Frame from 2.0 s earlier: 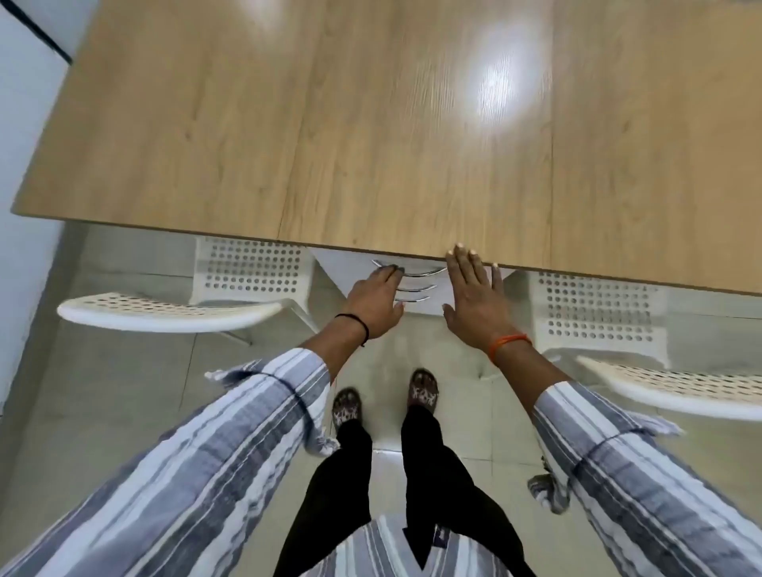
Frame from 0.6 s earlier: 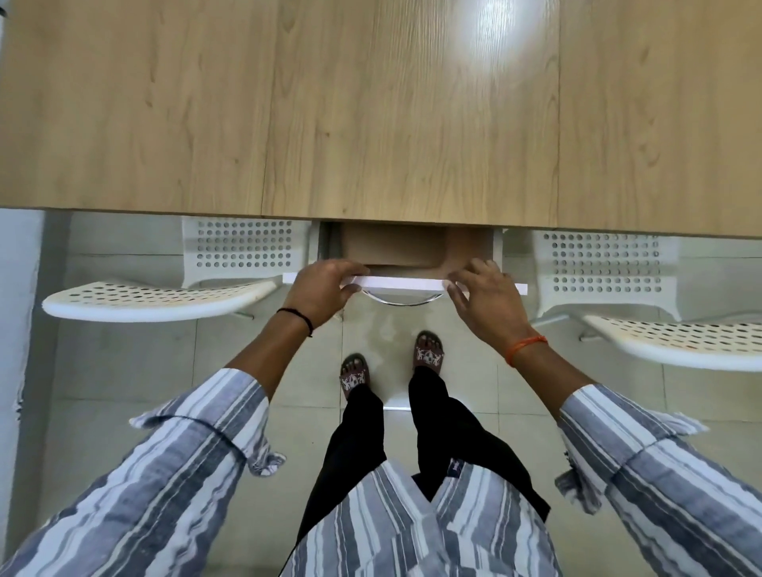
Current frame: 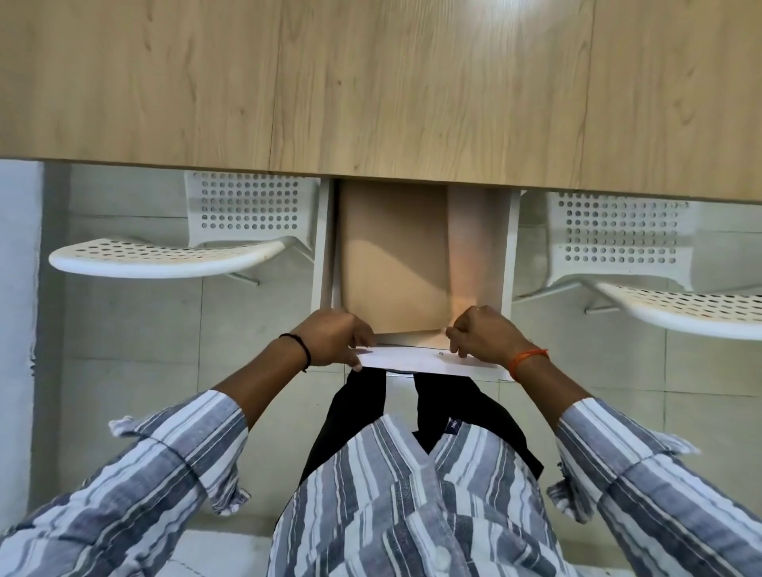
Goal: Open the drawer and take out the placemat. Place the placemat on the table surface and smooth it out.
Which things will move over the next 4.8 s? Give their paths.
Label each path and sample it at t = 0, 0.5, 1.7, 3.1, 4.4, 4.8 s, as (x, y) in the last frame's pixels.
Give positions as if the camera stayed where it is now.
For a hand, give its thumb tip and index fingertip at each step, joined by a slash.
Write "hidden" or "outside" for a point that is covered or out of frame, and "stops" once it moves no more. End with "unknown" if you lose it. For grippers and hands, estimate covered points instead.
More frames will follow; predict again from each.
tan textured placemat: hidden hidden (397, 263) (443, 35) (436, 13) (436, 10)
stack of tan placemats: (394, 258) (390, 272) (396, 263) (441, 58) hidden hidden
left hand: (361, 368)/(370, 343) (368, 286)/(337, 268) (351, 238)/(337, 219) (312, 78)/(332, 109) (354, 12)/(356, 12) outside/(335, 1)
right hand: (447, 329)/(455, 352) (430, 312)/(441, 281) (443, 257)/(446, 257) (528, 146)/(532, 128) (498, 25)/outside (507, 8)/outside

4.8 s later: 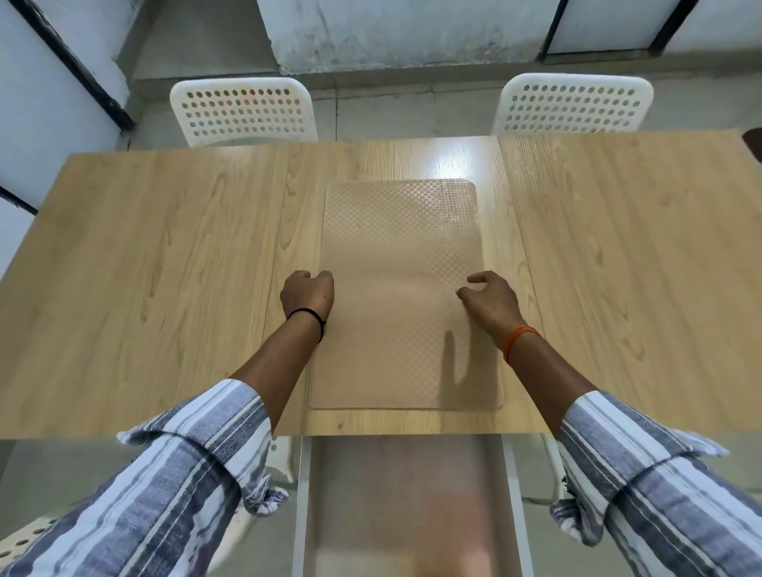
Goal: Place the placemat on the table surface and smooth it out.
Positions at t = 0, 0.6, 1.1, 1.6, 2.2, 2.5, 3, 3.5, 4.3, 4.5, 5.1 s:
tan textured placemat: (402, 289) (403, 289) (404, 290) (404, 297) (466, 304) (541, 326) (695, 400) (743, 359) (735, 300) (723, 297) (740, 303)
left hand: (324, 279)/(317, 283) (314, 281)/(320, 278) (334, 280)/(327, 278) (336, 275)/(325, 279) (374, 280)/(365, 277) (438, 301)/(427, 299) (592, 357)/(588, 353) (671, 367)/(670, 372) (718, 369)/(719, 372) (720, 357)/(650, 357) (638, 346)/(585, 321)
right hand: (461, 288)/(471, 275) (450, 308)/(469, 281) (467, 297)/(481, 281) (478, 285)/(482, 287) (560, 291)/(573, 290) (658, 312)/(679, 311) outside outside outside/(747, 363) outside/(758, 365) outside

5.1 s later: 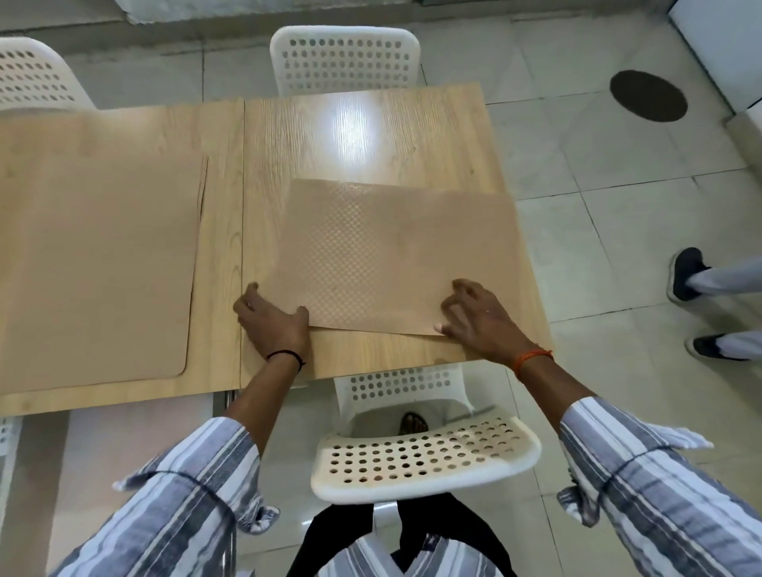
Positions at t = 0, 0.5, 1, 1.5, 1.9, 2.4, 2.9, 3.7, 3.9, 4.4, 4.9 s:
tan textured placemat: (399, 258) (403, 271) (409, 291) (408, 284) stops
left hand: (303, 306)/(256, 287) (339, 344)/(302, 307) (362, 374)/(321, 329) (387, 368)/(377, 315) (385, 367)/(377, 315) (396, 297)/(378, 269) (388, 293)/(380, 218) (390, 296)/(378, 216) (391, 295)/(379, 216) (391, 295)/(380, 215) (416, 269)/(393, 227)
right hand: (439, 326)/(446, 307) (459, 332)/(480, 285) (458, 351)/(473, 302) (417, 366)/(416, 315) (418, 365)/(415, 316) (418, 303)/(422, 273) (399, 238)/(403, 207) (487, 256)/(510, 227) (495, 297)/(517, 265) (499, 326)/(514, 294) (502, 316)/(513, 286)

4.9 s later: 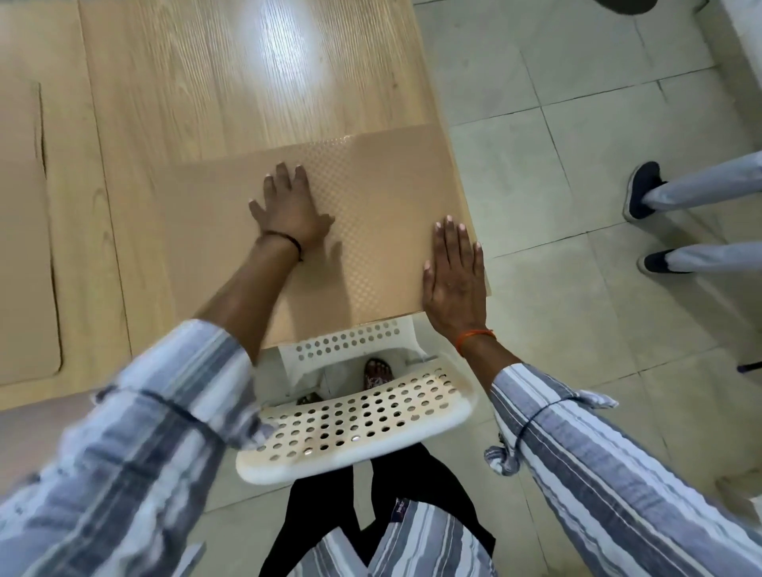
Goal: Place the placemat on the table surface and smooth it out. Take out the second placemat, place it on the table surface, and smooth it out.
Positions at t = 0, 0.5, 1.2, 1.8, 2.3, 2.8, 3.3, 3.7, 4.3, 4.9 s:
tan textured placemat: (24, 232) (24, 232) (24, 232) (24, 232) (24, 232) (24, 232) (24, 232) (24, 232) (24, 232) outside
left hand: (330, 218)/(296, 166) (322, 278)/(297, 240) (272, 289)/(248, 251) (288, 183)/(281, 144) (190, 208)/(157, 174) (241, 279)/(223, 240) (241, 279)/(226, 240) (164, 279)/(157, 255) outside outside
right hand: (434, 263)/(446, 227) (434, 263)/(445, 227) (312, 272)/(309, 227) (312, 270)/(324, 219) (311, 272)/(324, 222) (297, 278)/(309, 229) (398, 277)/(420, 234) (286, 262)/(283, 233) outside/(42, 222) outside/(4, 225)

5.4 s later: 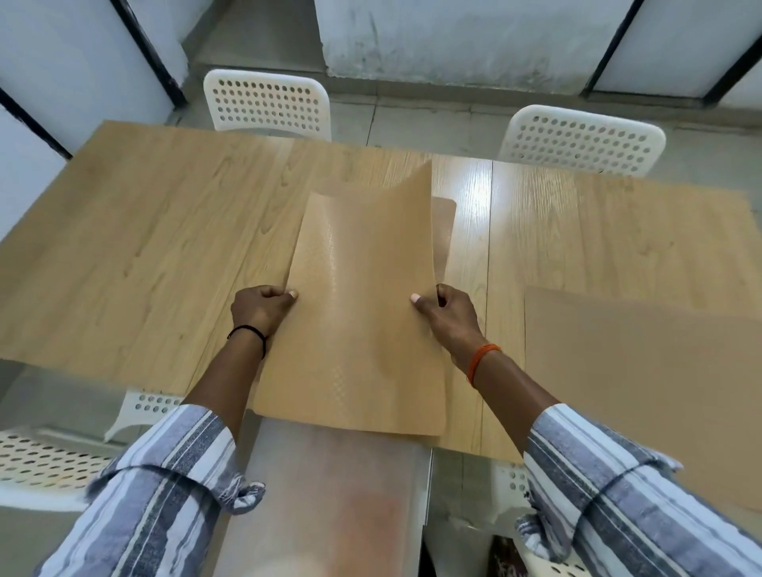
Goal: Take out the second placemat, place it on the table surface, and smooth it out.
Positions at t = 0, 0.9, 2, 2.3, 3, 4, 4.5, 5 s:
tan textured placemat: (357, 307) (318, 391) (22, 356) (37, 316) (81, 286) (52, 281) stops
left hand: (297, 290)/(289, 292) (192, 362)/(180, 347) outside outside (33, 328)/(46, 280) (14, 343)/(14, 300) (12, 348)/(17, 301) (2, 350)/(0, 294)
right hand: (413, 293)/(421, 311) (443, 380)/(456, 347) (101, 304)/(109, 289) (109, 267)/(107, 252) (73, 342)/(124, 309) (48, 355)/(93, 316) stops

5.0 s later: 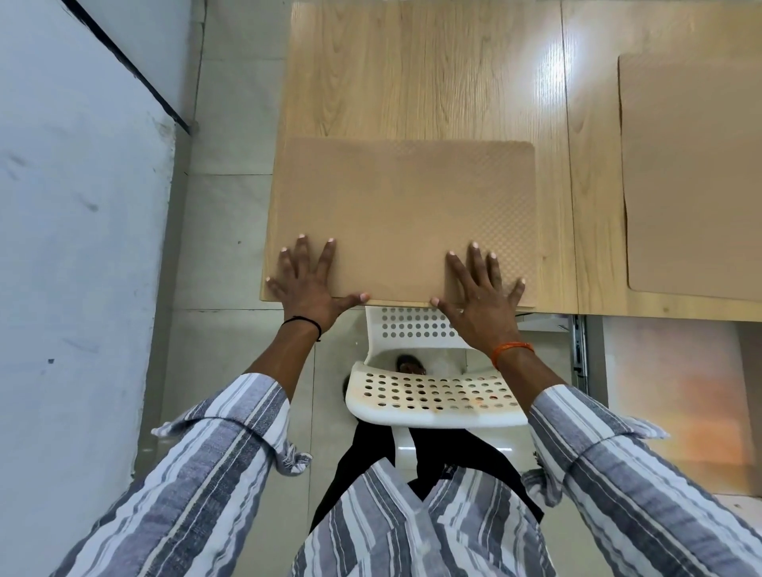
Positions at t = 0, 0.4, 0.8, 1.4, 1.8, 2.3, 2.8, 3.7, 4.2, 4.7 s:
left hand: (368, 297)/(328, 240) (354, 294)/(311, 242) (355, 296)/(310, 245) (371, 211)/(364, 179) (388, 197)/(383, 144) (388, 198)/(376, 141) (387, 201)/(375, 145) (412, 251)/(396, 215) (367, 252)/(348, 219) (295, 246)/(292, 213)
right hand: (433, 298)/(454, 253) (422, 288)/(445, 245) (401, 297)/(424, 248) (422, 268)/(431, 248) (422, 192)/(423, 174) (443, 162)/(467, 132) (479, 244)/(510, 209) (488, 256)/(513, 223) (412, 243)/(427, 205) (401, 248)/(414, 212)

